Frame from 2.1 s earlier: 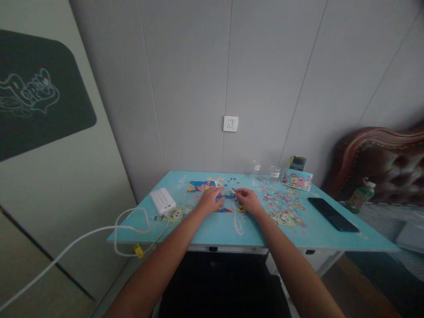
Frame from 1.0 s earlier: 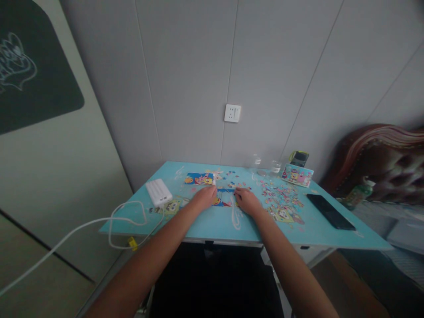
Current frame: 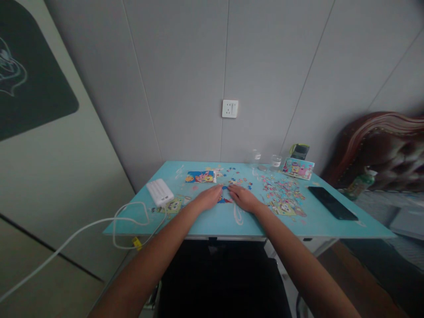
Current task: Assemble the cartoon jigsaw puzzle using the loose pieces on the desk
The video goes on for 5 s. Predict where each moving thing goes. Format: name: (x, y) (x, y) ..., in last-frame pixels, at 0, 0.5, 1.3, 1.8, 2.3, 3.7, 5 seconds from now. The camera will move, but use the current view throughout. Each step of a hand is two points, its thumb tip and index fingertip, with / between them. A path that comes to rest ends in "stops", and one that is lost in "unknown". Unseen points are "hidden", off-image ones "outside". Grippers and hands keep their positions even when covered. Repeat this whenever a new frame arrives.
partly assembled cartoon jigsaw puzzle: (226, 195) (226, 196) (228, 208) stops
blue cartoon reference picture card: (201, 177) (201, 177) (201, 177) (201, 177) (201, 177) (200, 169) (198, 161)

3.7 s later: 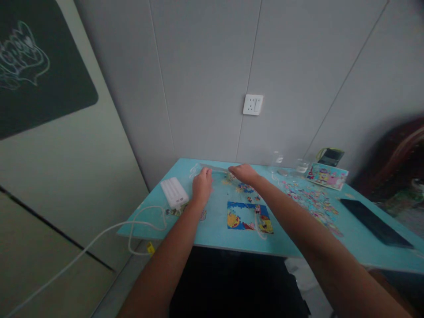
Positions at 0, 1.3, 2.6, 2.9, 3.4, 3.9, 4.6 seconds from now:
blue cartoon reference picture card: (216, 170) (215, 161) (215, 178) stops
left hand: (216, 177)/(211, 173) (209, 172)/(204, 168) (248, 196)/(247, 192) (249, 197)/(247, 192) (239, 192)/(237, 185) unknown

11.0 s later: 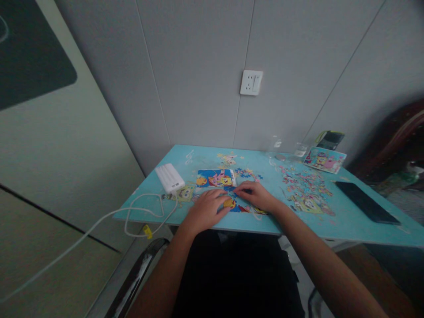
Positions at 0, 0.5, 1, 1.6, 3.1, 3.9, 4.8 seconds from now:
small jigsaw piece: (235, 191) (233, 193) (236, 191) (233, 191) (244, 194) (244, 190) (264, 179)
right hand: (237, 194)/(233, 194) (235, 196)/(231, 196) (239, 192)/(235, 193) (238, 195)/(233, 194) (246, 198)/(244, 198) (246, 192)/(244, 191) (265, 180)/(268, 177)

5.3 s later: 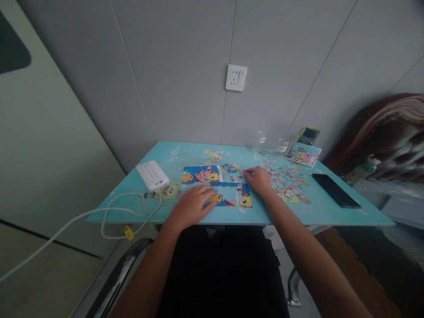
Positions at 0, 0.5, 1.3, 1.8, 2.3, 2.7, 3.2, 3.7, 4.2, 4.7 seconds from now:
small jigsaw piece: (244, 172) (241, 174) (239, 181) (238, 187) (236, 187) (236, 188) hidden hidden hidden hidden
small jigsaw piece: hidden hidden hidden hidden hidden hidden (238, 169) (242, 170) (243, 179) (243, 178)
right hand: (245, 173)/(248, 171) (242, 175)/(245, 174) (241, 180)/(240, 185) (239, 190)/(238, 188) (239, 188)/(237, 189) (238, 188)/(239, 189) (239, 169)/(239, 166) (241, 169)/(242, 168) (244, 180)/(243, 181) (246, 181)/(243, 179)

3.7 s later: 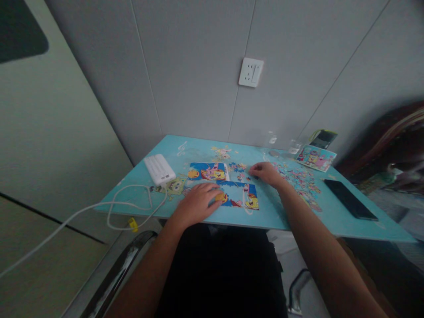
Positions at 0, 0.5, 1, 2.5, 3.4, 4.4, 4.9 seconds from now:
small jigsaw piece: (249, 170) (250, 180) (250, 178) (250, 181) (247, 184) stops
right hand: (249, 169)/(249, 168) (252, 181)/(250, 182) (253, 182)/(250, 180) (253, 180)/(253, 180) (252, 183)/(250, 182) (251, 187)/(249, 186) (250, 187)/(249, 188)

